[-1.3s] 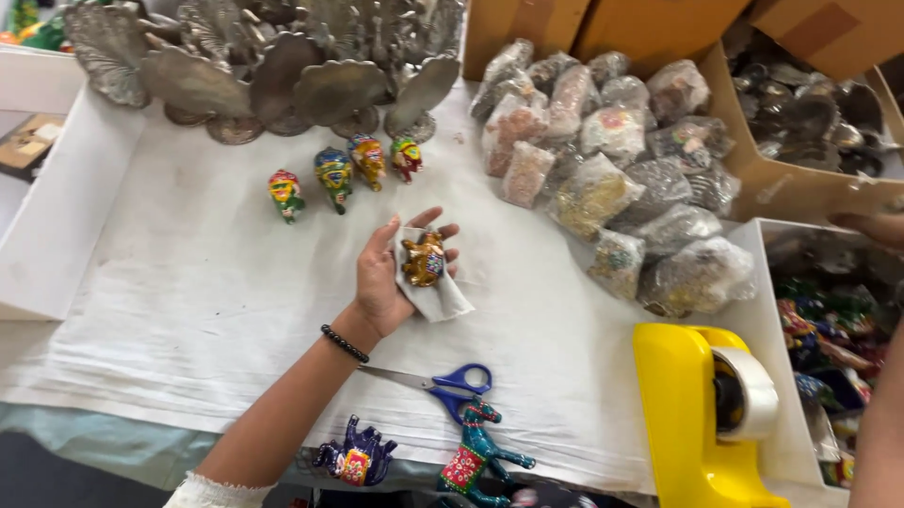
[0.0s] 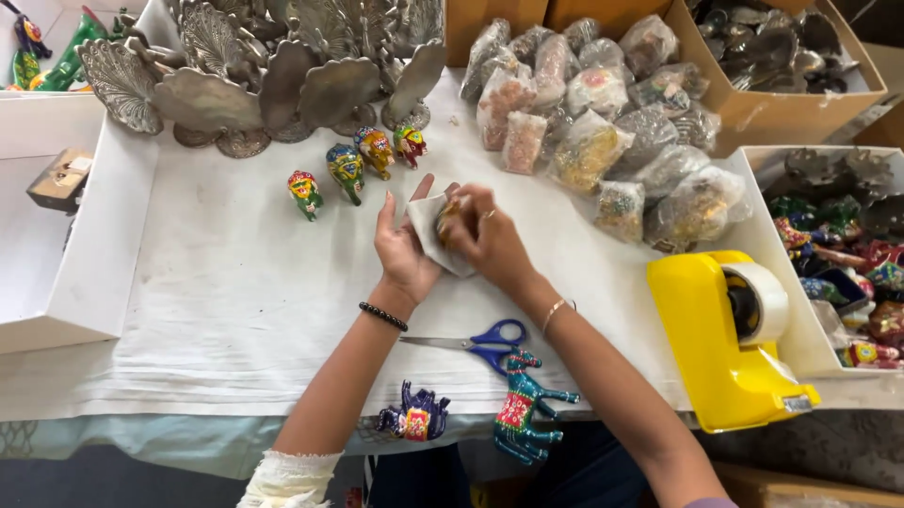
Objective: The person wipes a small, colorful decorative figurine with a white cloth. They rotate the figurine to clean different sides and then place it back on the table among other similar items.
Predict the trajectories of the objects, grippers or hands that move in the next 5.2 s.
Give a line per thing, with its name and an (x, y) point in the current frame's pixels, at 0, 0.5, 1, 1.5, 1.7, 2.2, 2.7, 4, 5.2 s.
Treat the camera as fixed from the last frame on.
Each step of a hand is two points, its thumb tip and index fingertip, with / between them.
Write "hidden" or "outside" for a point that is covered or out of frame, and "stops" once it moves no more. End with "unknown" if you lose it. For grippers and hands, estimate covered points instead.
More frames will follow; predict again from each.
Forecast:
small golden painted figurine: (449, 223) (421, 232) (419, 223) (445, 223) (448, 223) (536, 171) hidden (435, 242) (439, 232)
small white cloth: (432, 233) (416, 216) (419, 223) (437, 228) (440, 230) (497, 166) (402, 201) (431, 217) (423, 208)
left hand: (389, 193)/(439, 175) (386, 190)/(422, 165) (405, 193)/(438, 173) (420, 195)/(445, 180) (419, 190)/(451, 177) (471, 226)/(479, 226) (369, 187)/(420, 161) (414, 200)/(444, 192) (416, 199)/(446, 199)
right hand: (452, 214)/(454, 204) (426, 250)/(425, 226) (431, 251)/(431, 241) (443, 241)/(442, 197) (446, 235)/(445, 203) (515, 173)/(532, 146) (441, 240)/(426, 228) (436, 257)/(429, 200) (442, 254)/(433, 205)

